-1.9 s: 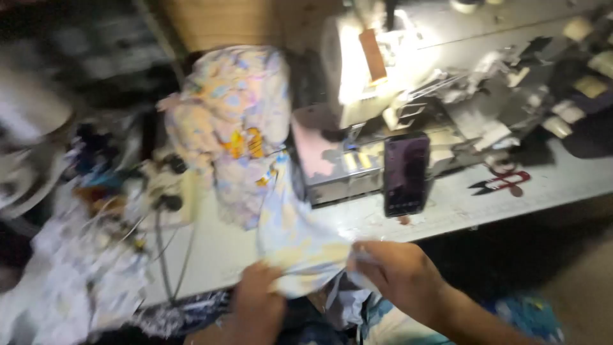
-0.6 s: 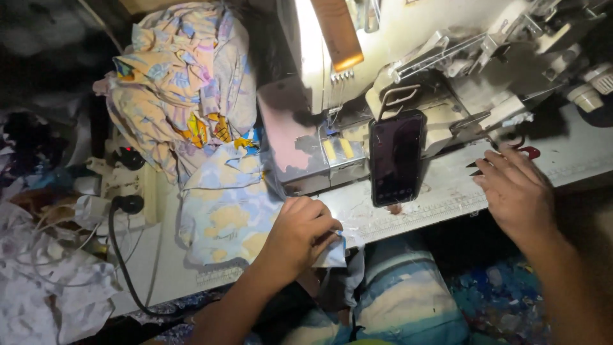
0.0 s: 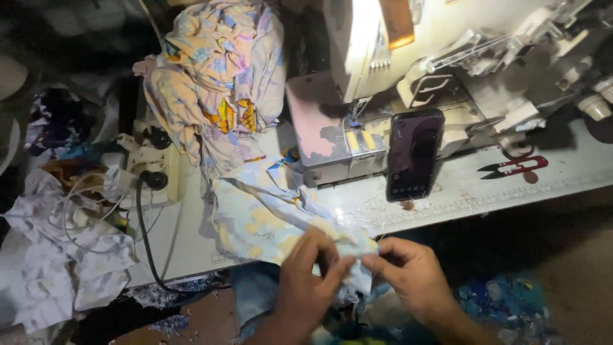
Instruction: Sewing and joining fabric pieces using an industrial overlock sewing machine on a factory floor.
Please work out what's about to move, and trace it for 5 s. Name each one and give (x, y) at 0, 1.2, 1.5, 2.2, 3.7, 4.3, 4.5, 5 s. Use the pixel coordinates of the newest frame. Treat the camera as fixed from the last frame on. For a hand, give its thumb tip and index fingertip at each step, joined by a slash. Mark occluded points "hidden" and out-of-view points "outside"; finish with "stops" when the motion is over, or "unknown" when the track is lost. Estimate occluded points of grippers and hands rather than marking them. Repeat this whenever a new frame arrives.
pale blue garment with yellow cartoon print: (283, 220) (269, 228) (268, 226) (264, 223) (279, 227) (274, 231) (272, 232) (261, 227)
left hand: (353, 256)/(331, 265) (305, 304)/(299, 281) (301, 288)/(305, 270) (304, 279)/(293, 305) (316, 289)/(328, 271) (308, 309)/(309, 294) (308, 311)/(308, 298) (275, 260)/(283, 260)
right hand: (364, 261)/(362, 260) (334, 299)/(326, 273) (334, 287)/(327, 266) (318, 299)/(320, 274) (353, 286)/(346, 272) (351, 296)/(345, 283) (351, 296)/(345, 280) (329, 277)/(320, 264)

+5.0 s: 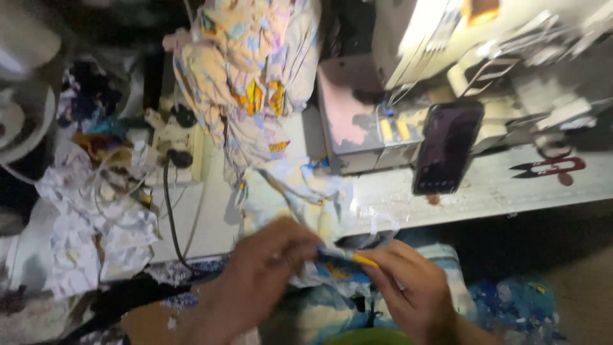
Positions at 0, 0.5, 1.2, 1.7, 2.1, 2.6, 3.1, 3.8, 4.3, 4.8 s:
pale blue garment with yellow cartoon print: (297, 213) (350, 156) (354, 146) (345, 133) (334, 139) (336, 141) (340, 146) (326, 140) (360, 162) (335, 140)
left hand: (311, 247)/(319, 248) (368, 106)/(355, 110) (380, 87)/(376, 61) (360, 86)/(356, 65) (369, 100)/(364, 95) (376, 90)/(371, 84) (381, 87)/(374, 94) (416, 143)/(418, 140) (390, 149)/(373, 133) (359, 95)/(345, 88)
right hand: (365, 268)/(355, 254) (398, 156)/(387, 177) (398, 160)/(388, 178) (411, 130)/(392, 164) (402, 135)/(388, 117) (389, 125)/(388, 121) (392, 121)/(383, 131) (395, 182)/(394, 207) (388, 192)/(382, 190) (383, 158)/(376, 162)

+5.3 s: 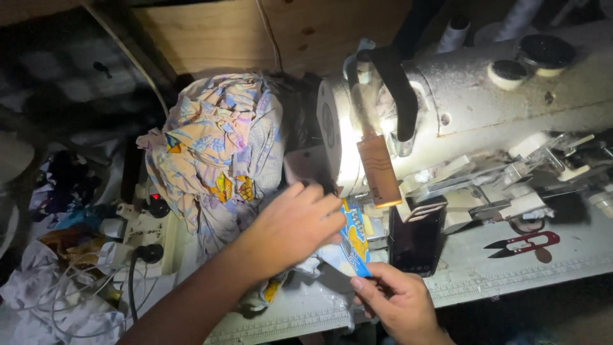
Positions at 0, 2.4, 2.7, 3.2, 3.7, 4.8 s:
pale blue garment with yellow cartoon print: (321, 254) (273, 252) (287, 246) (284, 298) (286, 293) (246, 333)
red thread snips: (523, 243) (523, 243) (520, 246) (414, 249) (336, 222) (363, 336)
left hand: (338, 244)/(332, 227) (335, 196)/(331, 201) (283, 161)/(278, 155) (307, 229)/(293, 238) (294, 241)/(288, 249) (327, 321)/(335, 319)
right hand: (355, 284)/(351, 277) (581, 309)/(566, 288) (514, 261)/(500, 244) (405, 264)/(407, 232) (332, 235)/(337, 229) outside/(339, 336)

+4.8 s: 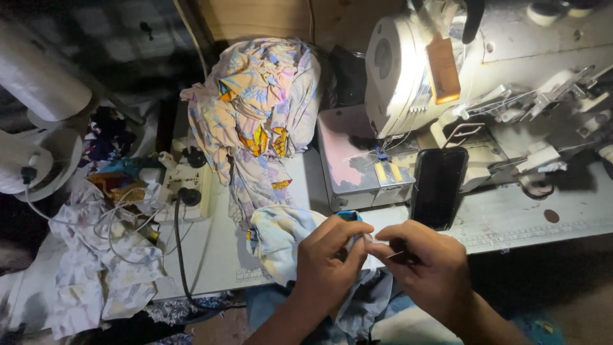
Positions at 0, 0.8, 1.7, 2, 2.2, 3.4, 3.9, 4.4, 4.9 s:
pale blue garment with yellow cartoon print: (292, 244) (325, 250) (337, 257) outside outside (304, 327) (288, 232) (284, 245) (313, 266)
red thread snips: (395, 251) (372, 245) (538, 201) stops
left hand: (364, 237)/(372, 234) (356, 248)/(352, 249) (340, 189)/(351, 156) (369, 248)/(374, 246) (333, 319)/(322, 321) (219, 308)/(223, 308) (360, 254)/(366, 249) (363, 270)/(346, 263) (317, 261)/(307, 271)
right hand: (370, 250)/(376, 245) (368, 250)/(373, 236) (405, 290)/(402, 236) (396, 343)/(401, 284) outside/(368, 322) outside (370, 286)/(370, 275) (368, 280)/(369, 277) (366, 257)/(363, 267)

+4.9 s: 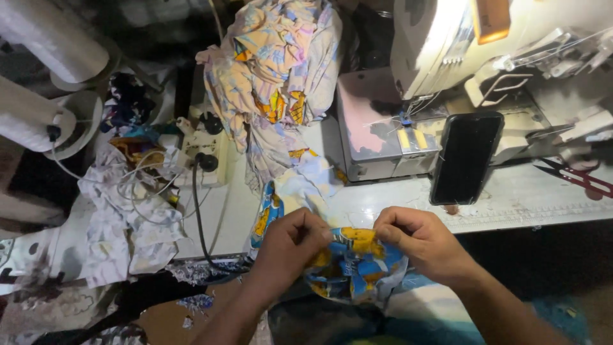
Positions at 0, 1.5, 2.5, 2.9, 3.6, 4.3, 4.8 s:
pale blue garment with yellow cartoon print: (326, 235) (319, 229) (345, 186) (367, 177) (370, 178) (370, 149) (381, 191)
left hand: (330, 230)/(319, 240) (317, 275)/(335, 259) (371, 98)/(357, 106) (383, 105)/(381, 92) (390, 106)/(386, 80) (349, 151)/(334, 159) (350, 212)/(355, 213)
right hand: (382, 228)/(378, 239) (366, 278)/(364, 255) (385, 169)/(379, 189) (407, 173)/(393, 186) (411, 195)/(397, 204) (434, 164)/(415, 177) (322, 166)/(326, 171)

